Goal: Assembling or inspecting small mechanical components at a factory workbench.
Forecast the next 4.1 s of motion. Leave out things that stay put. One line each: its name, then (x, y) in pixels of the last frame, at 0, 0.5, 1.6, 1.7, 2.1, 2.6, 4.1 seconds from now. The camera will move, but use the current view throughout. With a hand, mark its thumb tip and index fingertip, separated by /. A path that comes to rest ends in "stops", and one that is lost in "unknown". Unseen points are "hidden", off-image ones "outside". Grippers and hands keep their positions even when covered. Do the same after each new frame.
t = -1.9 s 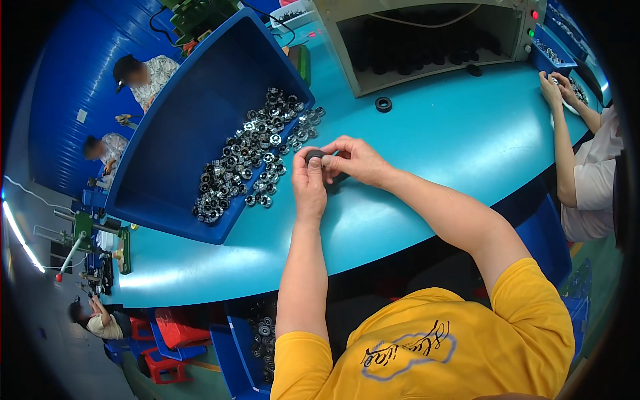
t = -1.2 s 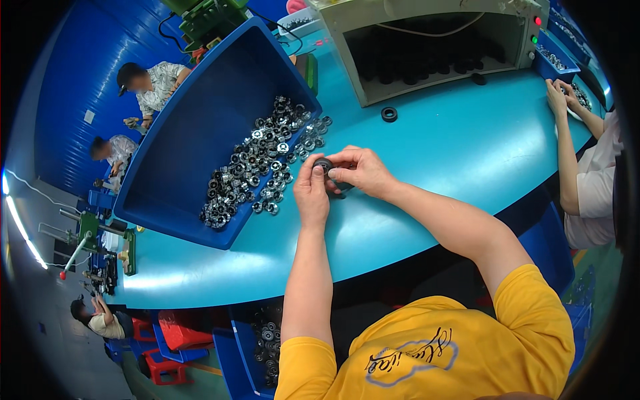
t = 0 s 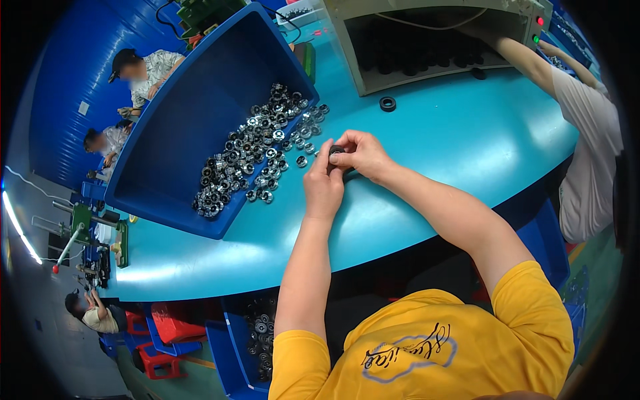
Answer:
black rubber wheel with chrome hub: (336, 153) (323, 156) (327, 153) (329, 156) (327, 156) (320, 159) (325, 155)
left hand: (339, 164)/(330, 142) (323, 156)/(320, 143) (332, 158)/(327, 142) (339, 162)/(329, 141) (341, 163)/(327, 145) (321, 155)/(315, 146) (341, 160)/(322, 148)

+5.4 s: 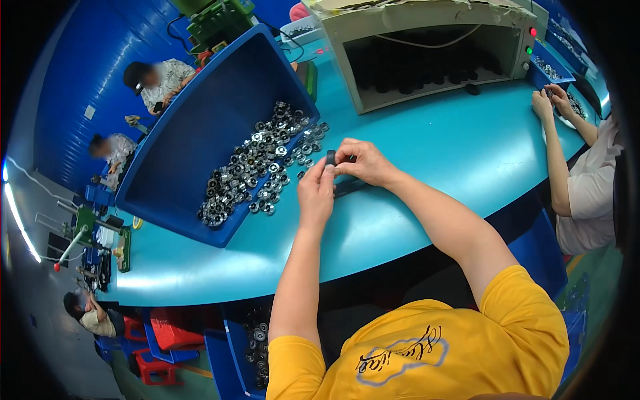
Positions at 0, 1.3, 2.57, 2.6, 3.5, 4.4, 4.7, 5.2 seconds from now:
black rubber tire: (331, 159) (330, 165) (317, 168) (318, 168) (314, 172) (327, 167) stops
left hand: (328, 171)/(329, 164) (325, 168)/(327, 164) (307, 167)/(317, 164) (309, 166)/(318, 163) (315, 169)/(314, 161) (337, 176)/(323, 153) (336, 172)/(324, 154) (316, 166)/(322, 158)
right hand: (335, 172)/(342, 165) (332, 178)/(336, 172) (328, 176)/(327, 161) (328, 175)/(328, 162) (325, 183)/(318, 170) (330, 161)/(326, 160) (331, 160)/(325, 157) (329, 171)/(322, 160)

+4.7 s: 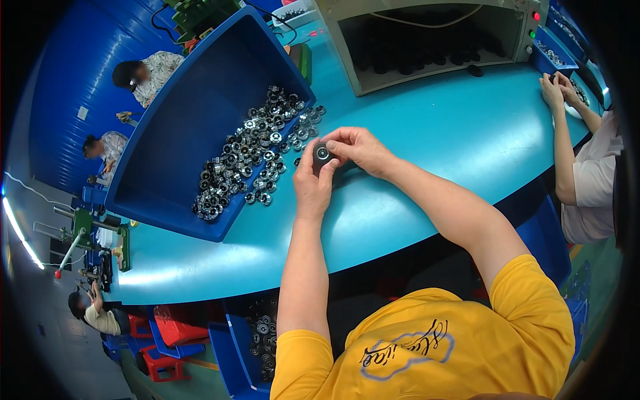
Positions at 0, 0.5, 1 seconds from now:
left hand: (333, 159)/(320, 140) (312, 152)/(317, 144) (331, 157)/(318, 139)

